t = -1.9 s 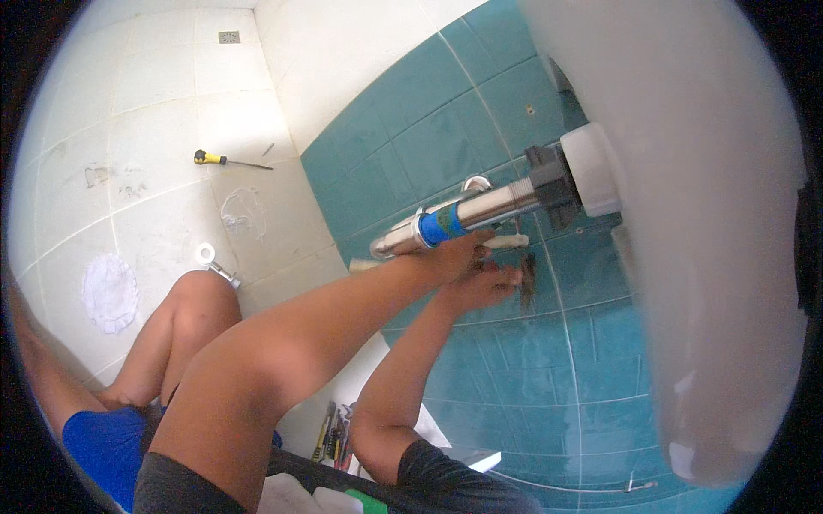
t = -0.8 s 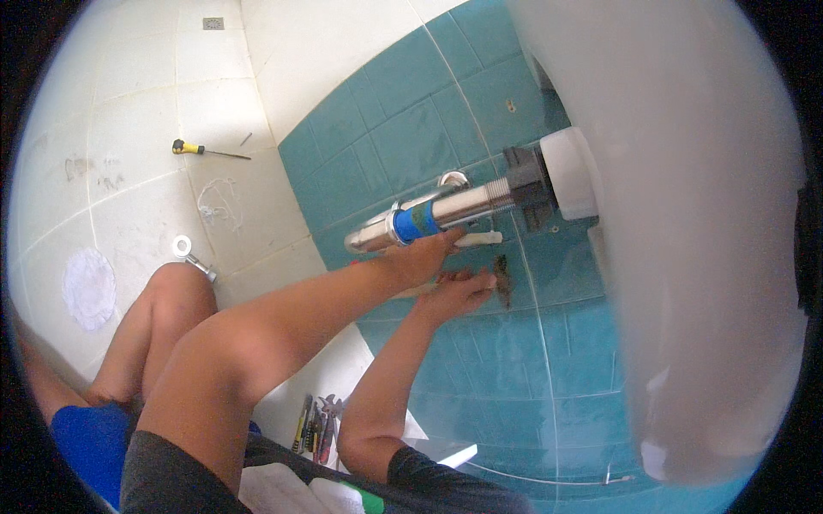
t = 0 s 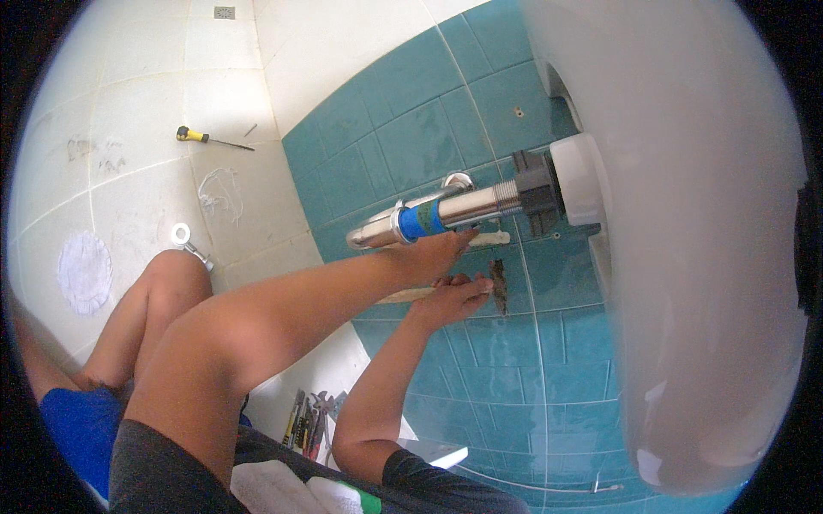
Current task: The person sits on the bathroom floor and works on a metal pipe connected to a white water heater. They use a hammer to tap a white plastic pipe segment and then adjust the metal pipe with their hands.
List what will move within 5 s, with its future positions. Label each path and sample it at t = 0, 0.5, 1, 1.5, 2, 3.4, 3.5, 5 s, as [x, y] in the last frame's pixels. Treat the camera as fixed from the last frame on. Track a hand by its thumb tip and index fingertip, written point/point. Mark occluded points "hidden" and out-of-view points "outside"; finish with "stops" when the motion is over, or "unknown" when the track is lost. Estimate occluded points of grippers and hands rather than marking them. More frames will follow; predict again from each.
hammer with wooden handle: [432, 292] [429, 285] [429, 287] [433, 282] [437, 284] [268, 390] stops
white plastic pipe segment: [468, 240] [465, 237] [464, 243] [463, 245] [463, 244] [41, 162] [47, 164] [71, 192]
left hand: [461, 254]/[473, 235] [462, 250]/[474, 231] [465, 251]/[473, 232] [462, 260]/[470, 233] [460, 256]/[471, 232] [44, 177]/[47, 167] [46, 180]/[50, 170] [68, 208]/[74, 201]
right hand: [490, 284]/[477, 273] [489, 276]/[471, 265] [491, 279]/[472, 268] [498, 279]/[483, 266] [499, 272]/[488, 261] [417, 258]/[418, 260] [440, 246]/[441, 246] [485, 221]/[490, 215]

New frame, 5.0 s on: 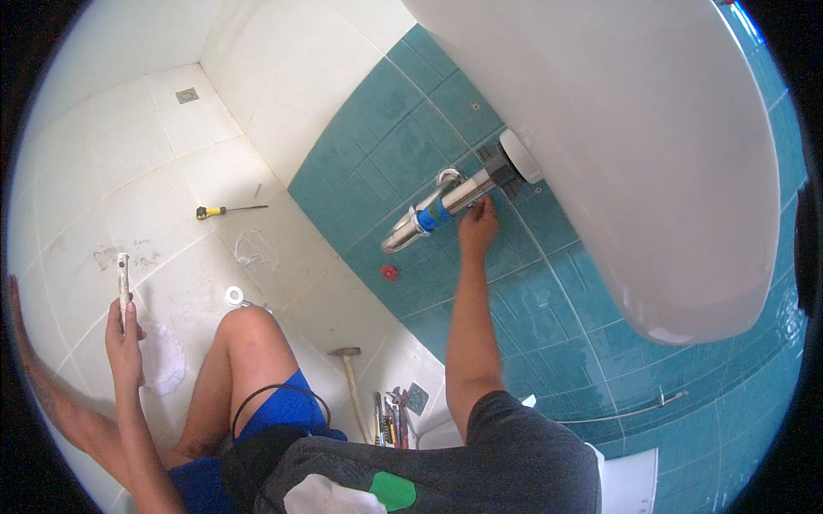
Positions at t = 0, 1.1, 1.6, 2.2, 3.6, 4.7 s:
white plastic pipe segment: [125, 293] [131, 300] [127, 304] [131, 305] [135, 302] [359, 317]
left hand: [128, 307]/[129, 300] [137, 309]/[139, 304] [133, 312]/[135, 307] [134, 316]/[135, 311] [138, 314]/[141, 314] [338, 334]/[350, 307]
right hand: [474, 199]/[476, 192] [475, 197]/[475, 193] [467, 203]/[476, 195] [472, 201]/[476, 201] [475, 205]/[478, 199] [477, 227]/[470, 227]

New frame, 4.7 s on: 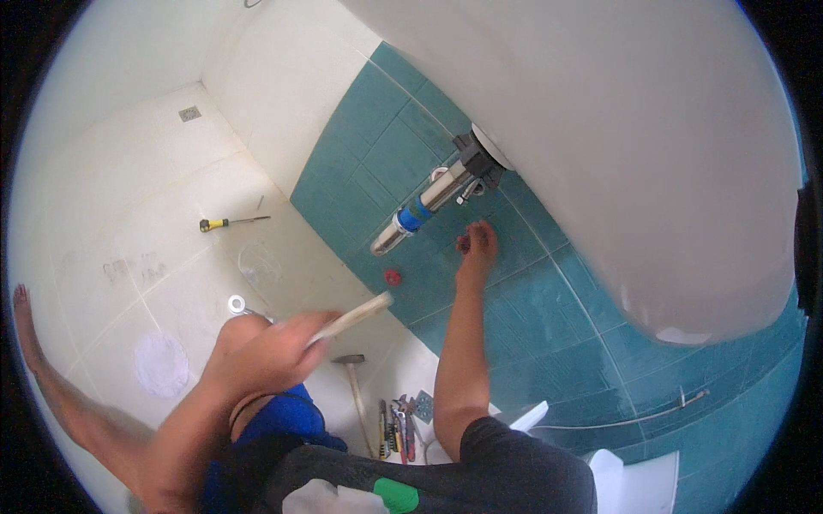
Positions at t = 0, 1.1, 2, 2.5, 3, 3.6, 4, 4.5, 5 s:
hammer with wooden handle: [358, 396] [358, 396] [358, 396] [363, 393] [400, 336] [458, 274] [438, 264] [444, 258] [455, 255]
white plastic pipe segment: [341, 324] [451, 220] [449, 220] [457, 223] [452, 219] stops
left hand: [319, 341]/[331, 313] [423, 243]/[423, 224] [432, 242]/[429, 225] [432, 243]/[433, 223] [428, 240]/[428, 221] stops
right hand: [474, 223]/[466, 224] [480, 189]/[478, 187] [365, 349]/[378, 354] [349, 382]/[363, 381] [397, 321]/[396, 329] [490, 259]/[466, 260] [446, 242]/[449, 240] [458, 234]/[457, 230] [477, 230]/[455, 241]

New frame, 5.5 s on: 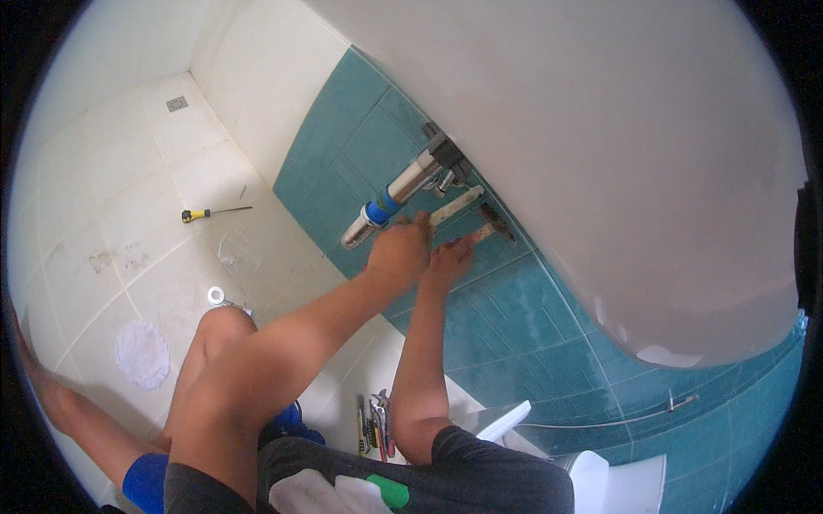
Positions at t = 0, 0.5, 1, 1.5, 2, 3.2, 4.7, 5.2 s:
hammer with wooden handle: [438, 258] [439, 270] [443, 270] [445, 264] [444, 264] [438, 258] [428, 282] [441, 269]
right hand: [479, 235]/[453, 235] [479, 250]/[451, 255] [473, 251]/[450, 258] [466, 238]/[459, 239] [466, 235]/[458, 237] [463, 238]/[447, 245] [474, 254]/[446, 261] [482, 248]/[454, 255]

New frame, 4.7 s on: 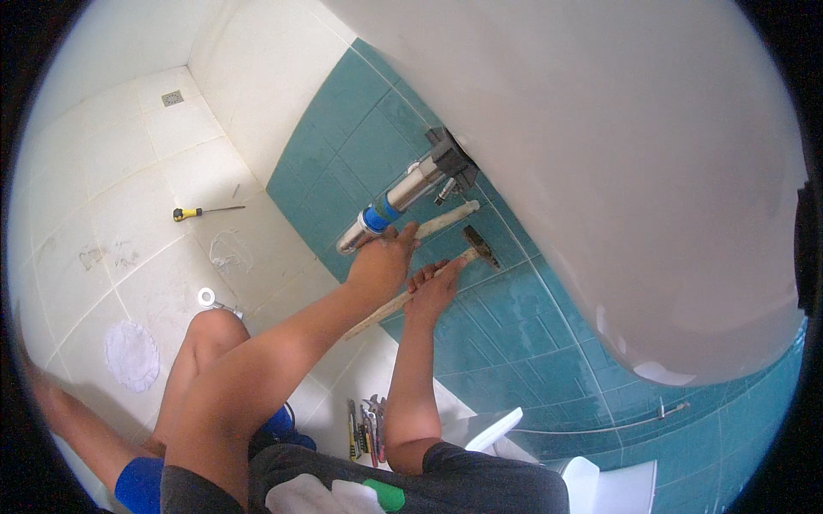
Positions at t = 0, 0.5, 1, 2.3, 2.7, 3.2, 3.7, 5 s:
hammer with wooden handle: [419, 288] [432, 276] [429, 260] [451, 263] [449, 263] [452, 284] [444, 290] [422, 298]
left hand: [413, 244]/[409, 227] [408, 244]/[407, 225] [408, 243]/[405, 224] [421, 236]/[413, 225] [425, 235]/[415, 234] [428, 226]/[423, 242] [415, 254]/[407, 243] [398, 252]/[401, 240]
right hand: [465, 260]/[437, 267] [474, 254]/[446, 261] [472, 238]/[447, 245] [472, 227]/[469, 230] [487, 217]/[472, 229] [487, 243]/[467, 259] [489, 262]/[462, 271] [463, 268]/[435, 279]

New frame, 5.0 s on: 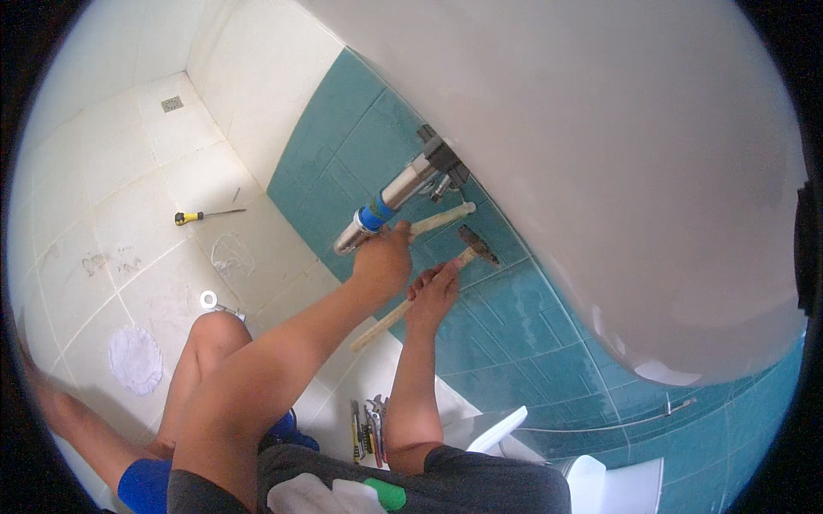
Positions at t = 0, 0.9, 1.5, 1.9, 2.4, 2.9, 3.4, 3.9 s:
hammer with wooden handle: [422, 293] [406, 261] [430, 258] [425, 259] [417, 269] [420, 256] [432, 254] [429, 277]
white plastic pipe segment: [433, 222] [428, 216] [436, 217] [435, 217] [434, 217] [431, 215] [433, 215] [415, 239]
left hand: [397, 247]/[400, 234] [403, 241]/[400, 226] [406, 239]/[403, 224] [403, 238]/[399, 223] [404, 239]/[400, 231] [401, 241]/[398, 229] [403, 238]/[400, 231] [395, 261]/[388, 264]
right hand: [462, 262]/[435, 274] [460, 245]/[431, 236] [465, 238]/[440, 246] [476, 243]/[444, 251] [474, 258]/[440, 265] [466, 236]/[436, 248] [478, 234]/[448, 245] [471, 248]/[448, 260]

